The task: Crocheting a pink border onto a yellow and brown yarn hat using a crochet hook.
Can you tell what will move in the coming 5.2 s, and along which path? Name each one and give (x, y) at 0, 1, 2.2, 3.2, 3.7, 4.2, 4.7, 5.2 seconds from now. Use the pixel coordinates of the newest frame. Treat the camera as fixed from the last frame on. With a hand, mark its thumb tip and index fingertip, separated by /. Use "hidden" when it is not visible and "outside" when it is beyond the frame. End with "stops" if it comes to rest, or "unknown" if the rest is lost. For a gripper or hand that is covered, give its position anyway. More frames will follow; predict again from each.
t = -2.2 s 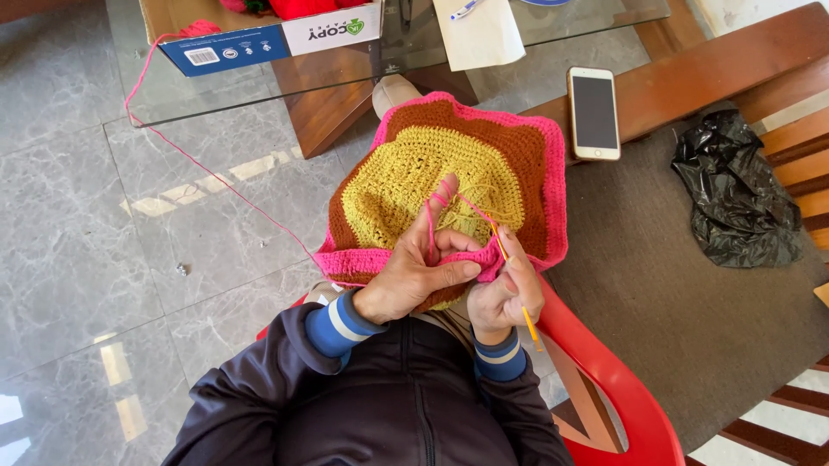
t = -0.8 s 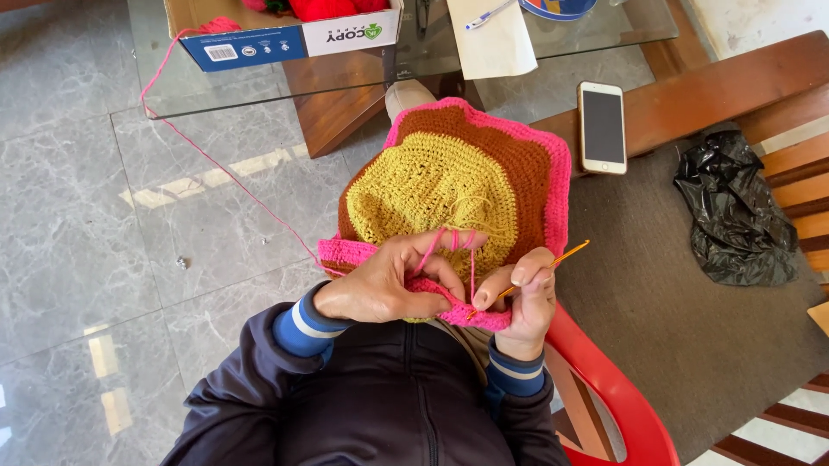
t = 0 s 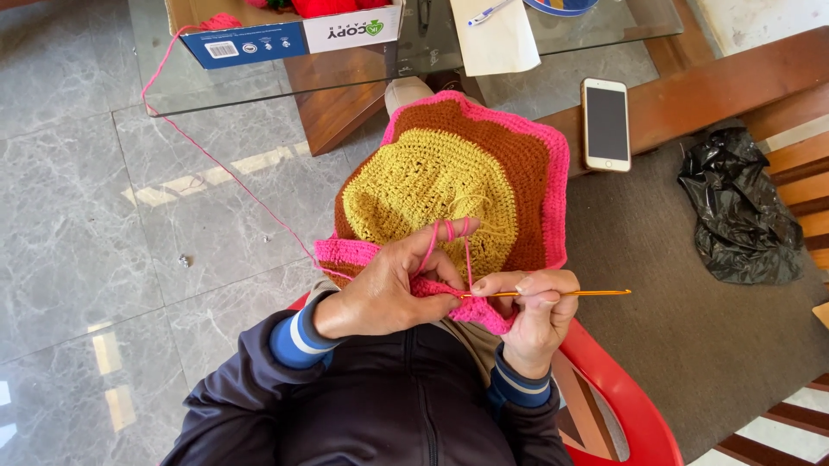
orange crochet hook: (547, 294) (532, 319) (537, 272) (523, 274) (481, 292) (525, 311) (506, 287) (497, 311)
left hand: (457, 308)/(476, 222) (451, 285)/(468, 221) (458, 271)/(460, 233) (435, 284)/(450, 188) (475, 289)/(434, 185) (453, 284)/(456, 199) (469, 285)/(464, 202) (478, 290)/(441, 190)
right hand: (559, 292)/(531, 284) (512, 309)/(501, 293) (553, 268)/(529, 268) (541, 269)/(516, 269) (468, 300)/(475, 281) (521, 306)/(510, 295) (501, 278)/(497, 269) (477, 288)/(482, 270)

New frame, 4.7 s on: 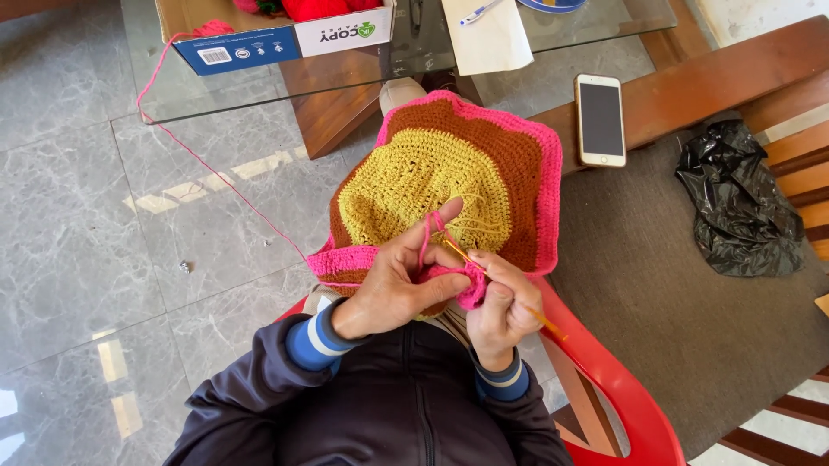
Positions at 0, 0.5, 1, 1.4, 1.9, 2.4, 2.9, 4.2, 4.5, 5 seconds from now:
orange crochet hook: (503, 285) (494, 309) (522, 301) (530, 287) (523, 275) (512, 263) (518, 296) (483, 298) (514, 296) (497, 287)
left hand: (464, 284)/(458, 201) (474, 288)/(435, 189) (446, 297)/(450, 195) (439, 294)/(464, 220) (451, 296)/(465, 218) (443, 292)/(463, 229) (440, 283)/(455, 225) (468, 285)/(428, 191) (449, 293)/(430, 193) (466, 290)/(455, 205)
right hand: (497, 276)/(493, 267) (473, 286)/(478, 269) (523, 297)/(510, 285) (551, 290)/(522, 283) (525, 273)/(503, 265) (535, 263)/(508, 259) (507, 282)/(494, 279) (467, 280)/(473, 269) (520, 304)/(497, 285) (491, 277)/(484, 265)

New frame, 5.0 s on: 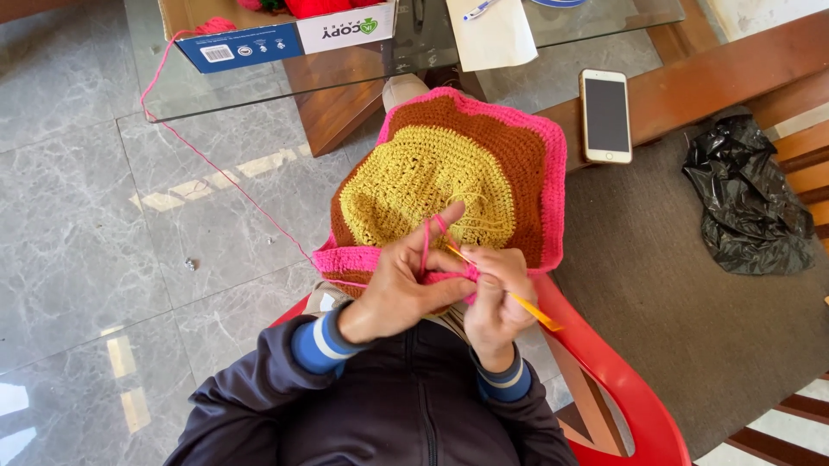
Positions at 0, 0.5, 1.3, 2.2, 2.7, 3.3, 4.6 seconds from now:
orange crochet hook: (500, 285) (521, 285) (523, 302) (528, 286) (511, 267) (522, 265) (502, 265)
left hand: (469, 287)/(458, 202) (449, 288)/(459, 203) (458, 302)/(466, 211) (465, 293)/(473, 226) (457, 265)/(467, 265) (468, 264)/(476, 263) (453, 274)/(439, 190)
right hand: (494, 274)/(486, 262) (537, 289)/(513, 274) (525, 303)/(512, 288) (544, 287)/(517, 281) (493, 280)/(483, 251) (491, 258)/(481, 240) (475, 255)/(470, 242)

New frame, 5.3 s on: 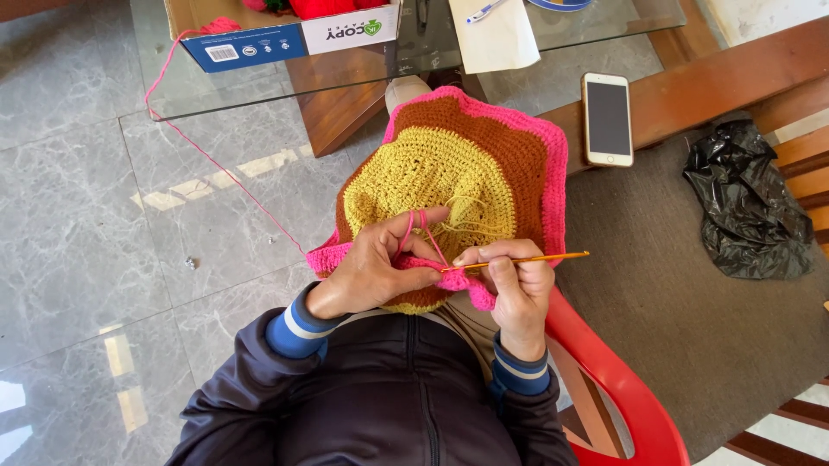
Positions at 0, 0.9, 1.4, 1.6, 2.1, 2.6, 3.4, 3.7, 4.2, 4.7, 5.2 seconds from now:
orange crochet hook: (516, 261) (469, 293) (499, 314) (500, 309) (523, 298) (514, 273) (530, 285) (523, 289) (501, 296) (498, 291) (528, 286)
left hand: (442, 282)/(450, 211) (438, 254)/(440, 201) (441, 269)/(445, 222) (437, 265)/(446, 238) (442, 271)/(444, 249) (433, 259)/(423, 173) (401, 259)/(392, 296) (479, 299)/(459, 192) (474, 277)/(454, 195) (468, 271)/(454, 193) (456, 282)/(469, 216)
right hand: (499, 256)/(486, 252) (451, 268)/(447, 256) (476, 295)/(472, 281) (473, 284)/(472, 278) (495, 282)/(483, 279) (506, 269)/(491, 266) (530, 282)/(512, 281) (519, 283)/(509, 274) (472, 274)/(474, 262) (474, 268)/(474, 259) (512, 272)/(494, 268)

